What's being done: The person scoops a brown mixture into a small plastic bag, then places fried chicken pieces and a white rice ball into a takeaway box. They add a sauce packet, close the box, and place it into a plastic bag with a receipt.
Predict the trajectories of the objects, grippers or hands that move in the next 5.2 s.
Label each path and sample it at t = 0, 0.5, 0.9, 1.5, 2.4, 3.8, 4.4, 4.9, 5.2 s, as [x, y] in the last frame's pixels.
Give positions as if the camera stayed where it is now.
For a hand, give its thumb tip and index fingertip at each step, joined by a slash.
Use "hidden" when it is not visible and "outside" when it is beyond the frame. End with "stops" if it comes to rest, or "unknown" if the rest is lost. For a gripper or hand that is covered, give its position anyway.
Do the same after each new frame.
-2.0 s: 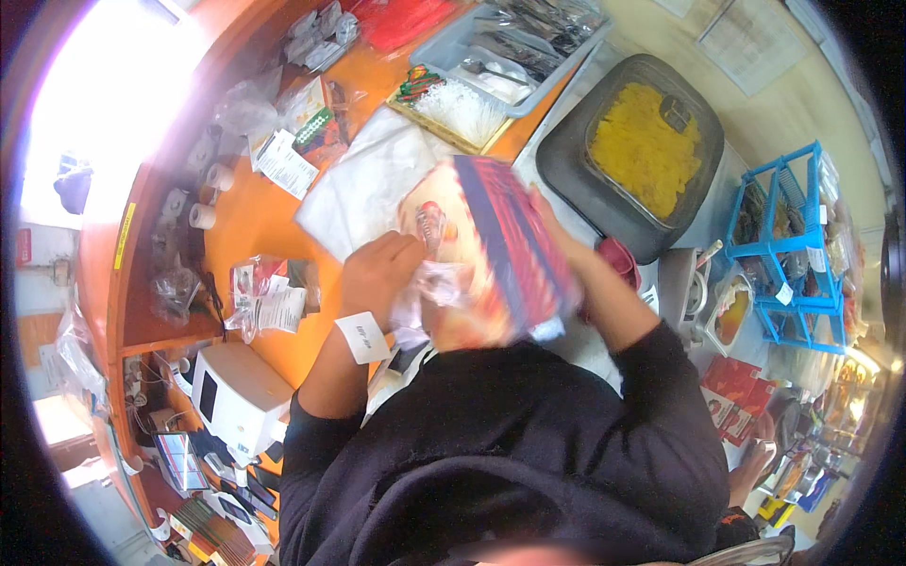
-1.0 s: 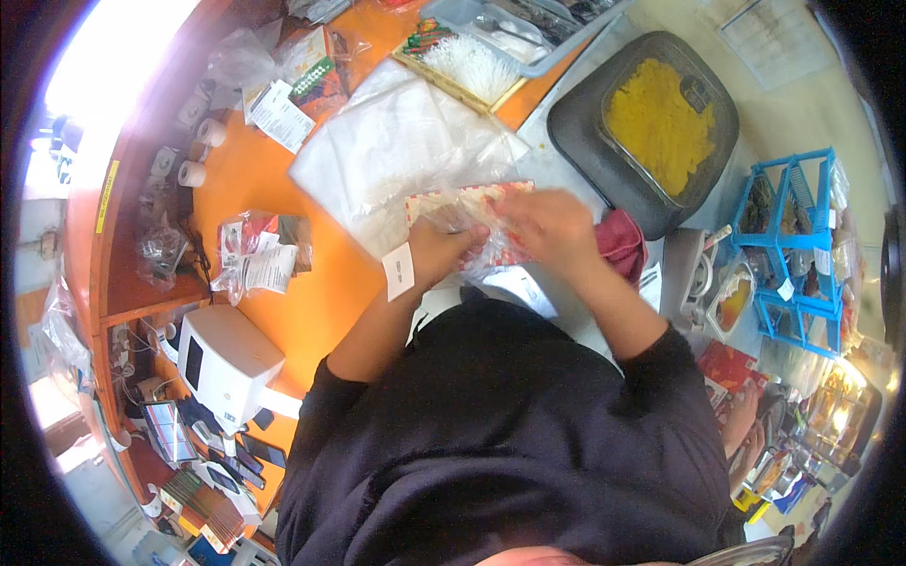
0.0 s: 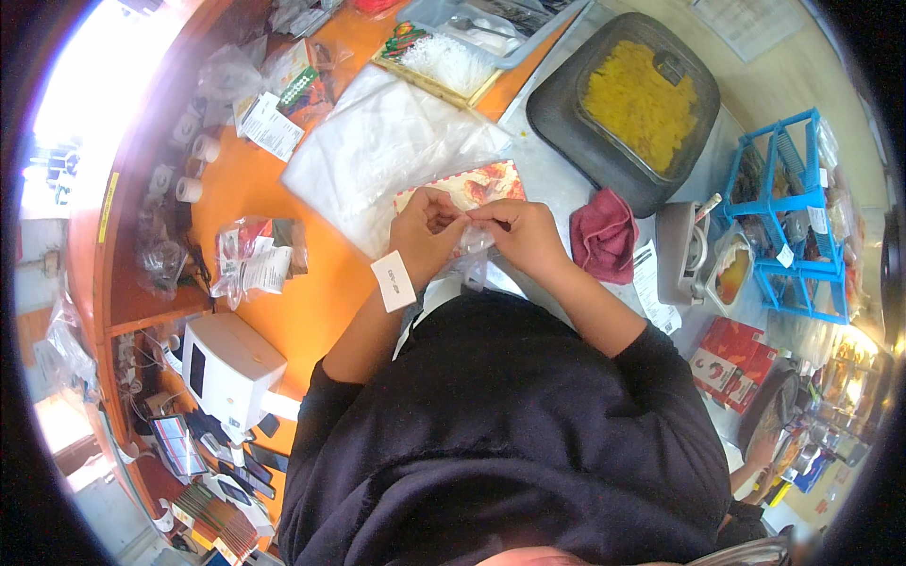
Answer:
printed takeaway box in clear plastic bag: [462, 201] [460, 204] [462, 194] [439, 226] stops
long white order receipt: [653, 289] [653, 289] [653, 289] [650, 287] [692, 375] [539, 254] [503, 241] stops
small white sticker label: [394, 280] [391, 278] [385, 274] [449, 345] [585, 402] [458, 347] [434, 348] [440, 358] [442, 367]
left hand: [466, 222]/[463, 212] [468, 221]/[468, 219] [465, 219]/[465, 219] [555, 284]/[555, 280] [678, 376]/[688, 344] [537, 288]/[537, 276] [506, 295]/[514, 292] [505, 300]/[513, 297] [505, 304]/[511, 301]
right hand: [479, 224]/[474, 213] [487, 210]/[484, 205] [487, 220]/[482, 209] [641, 322]/[641, 292] [695, 279]/[684, 270] [517, 170]/[508, 161] [502, 195]/[499, 180] [436, 332]/[450, 318] [432, 349]/[442, 335]

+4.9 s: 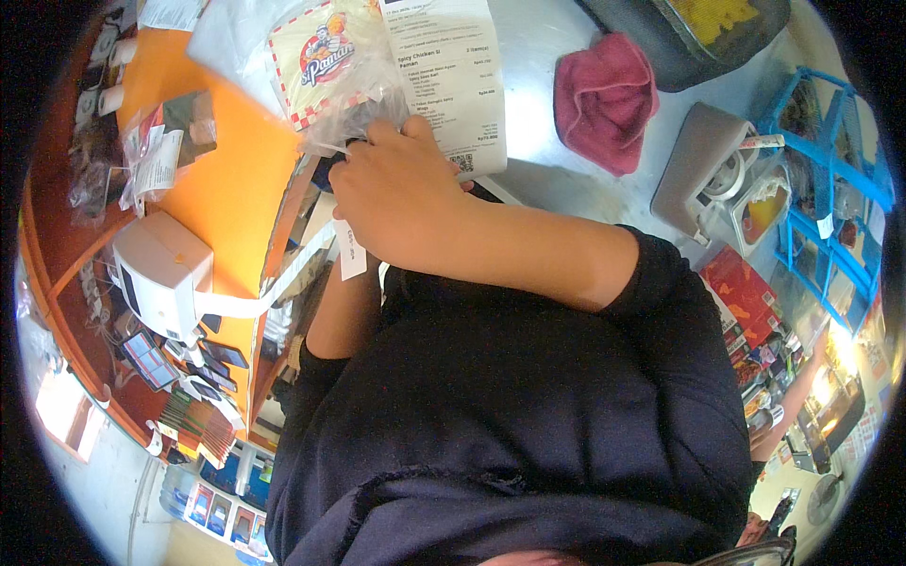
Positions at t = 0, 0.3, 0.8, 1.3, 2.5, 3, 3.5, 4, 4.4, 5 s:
printed takeaway box in clear plastic bag: [331, 64] [331, 64] [331, 64] [331, 64] [230, 182] [182, 191] stops
long white order receipt: [450, 85] [449, 85] [442, 76] [428, 82] [209, 194] [167, 210] stops
small white sticker label: [350, 248] [348, 263] [534, 9] hidden hidden hidden hidden hidden hidden hidden
red takeaway meal box: [729, 283] [729, 283] [729, 283] [729, 283] [729, 283] [729, 283] [729, 283] [729, 283] [673, 265] [668, 242]
red takeaway meal box: [753, 314] [753, 314] [753, 314] [753, 314] [753, 314] [753, 314] [753, 314] [729, 317] [708, 310] [704, 304]
curled white order receipt: hidden hidden hidden hidden hidden hidden [773, 356] [773, 356] [759, 326] [732, 329]
gray tape dispenser: [704, 167] [704, 167] [704, 167] [704, 167] [704, 167] [704, 167] [701, 167] [722, 125] stops
left hand: [445, 166]/[461, 162] [444, 173]/[459, 166] [439, 160]/[449, 155] [435, 160]/[445, 161] [154, 234]/[161, 221] [128, 186]/[113, 191] [651, 231]/[656, 219] [691, 221]/[675, 208] [664, 253]/[677, 218] [670, 258]/[677, 210]
right hand: [339, 214]/[362, 191] [332, 239]/[350, 217] outside/[524, 5] [430, 78]/[505, 7] outside outside [760, 357]/[774, 355] [713, 325]/[716, 317] [699, 314]/[710, 303] [721, 267]/[743, 241]

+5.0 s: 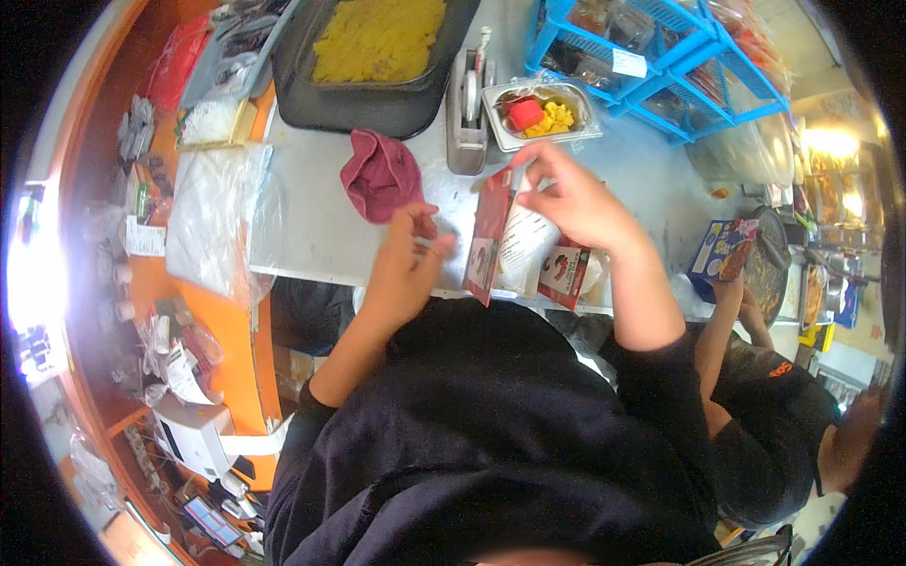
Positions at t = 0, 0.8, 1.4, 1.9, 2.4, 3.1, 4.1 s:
curled white order receipt: [524, 233] [293, 213] [309, 209] [324, 210] stops
maroon cloth: [382, 175] [382, 175] [382, 175] [350, 174] [360, 187] stops
black tray with pan of yellow food: [371, 57] [371, 57] [371, 57] [371, 57] [365, 63] [391, 120] [391, 120]
left hand: [448, 236]/[430, 202] [299, 202]/[269, 183] [345, 260]/[313, 197] [336, 257]/[336, 184] [290, 92]/[297, 95] [306, 89]/[295, 80] [493, 152]/[500, 146]
right hand: [518, 202]/[515, 165] [335, 241]/[351, 210] [333, 198]/[333, 173] [355, 198]/[344, 179] [427, 130]/[435, 127] [455, 65]/[470, 75] [548, 144]/[552, 146]

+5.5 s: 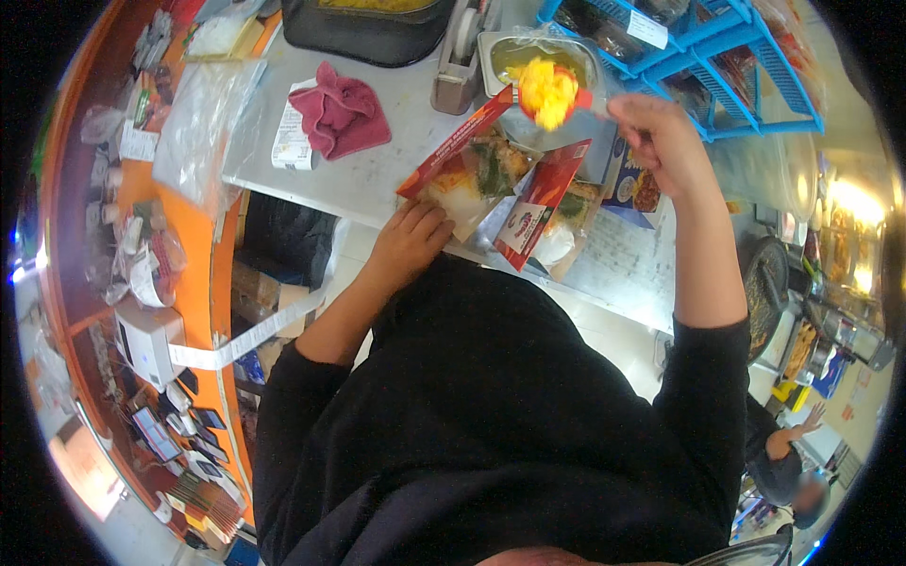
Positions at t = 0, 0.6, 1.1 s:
red plastic scoop: [549, 95] [443, 187] [437, 192]
right hand: [614, 105]/[608, 110] [476, 201]/[491, 203] [473, 229]/[485, 225]

